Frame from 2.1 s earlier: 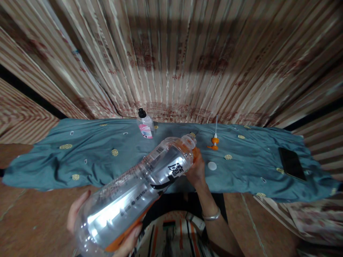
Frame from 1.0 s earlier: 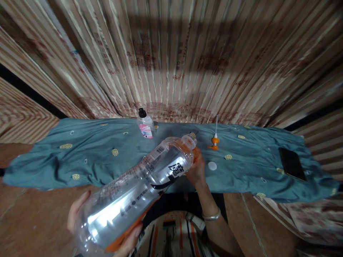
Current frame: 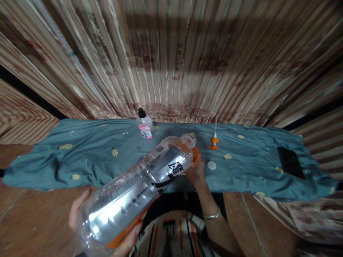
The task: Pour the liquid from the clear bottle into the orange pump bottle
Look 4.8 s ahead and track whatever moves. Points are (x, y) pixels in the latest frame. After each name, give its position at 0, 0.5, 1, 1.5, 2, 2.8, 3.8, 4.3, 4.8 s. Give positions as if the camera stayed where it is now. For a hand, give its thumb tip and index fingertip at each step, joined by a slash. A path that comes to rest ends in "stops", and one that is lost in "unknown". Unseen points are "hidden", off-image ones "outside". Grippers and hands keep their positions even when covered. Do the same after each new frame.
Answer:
left hand: (133, 212)/(88, 194) (137, 212)/(88, 193) (139, 214)/(84, 192) (140, 212)/(84, 193) (135, 210)/(83, 194) (134, 211)/(82, 196) (135, 212)/(82, 198) (136, 213)/(83, 197) (137, 216)/(78, 196)

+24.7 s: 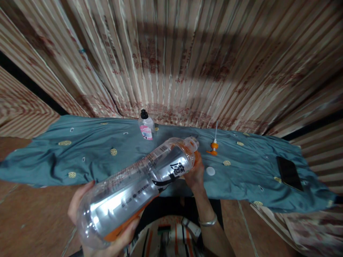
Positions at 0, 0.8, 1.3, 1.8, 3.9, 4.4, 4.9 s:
left hand: (137, 210)/(92, 184) (134, 209)/(87, 182) (134, 208)/(85, 183) (133, 208)/(83, 183) unknown
right hand: (179, 159)/(187, 150) (178, 160)/(188, 149) (176, 164)/(192, 142) (176, 155)/(183, 138) (175, 159)/(181, 142) stops

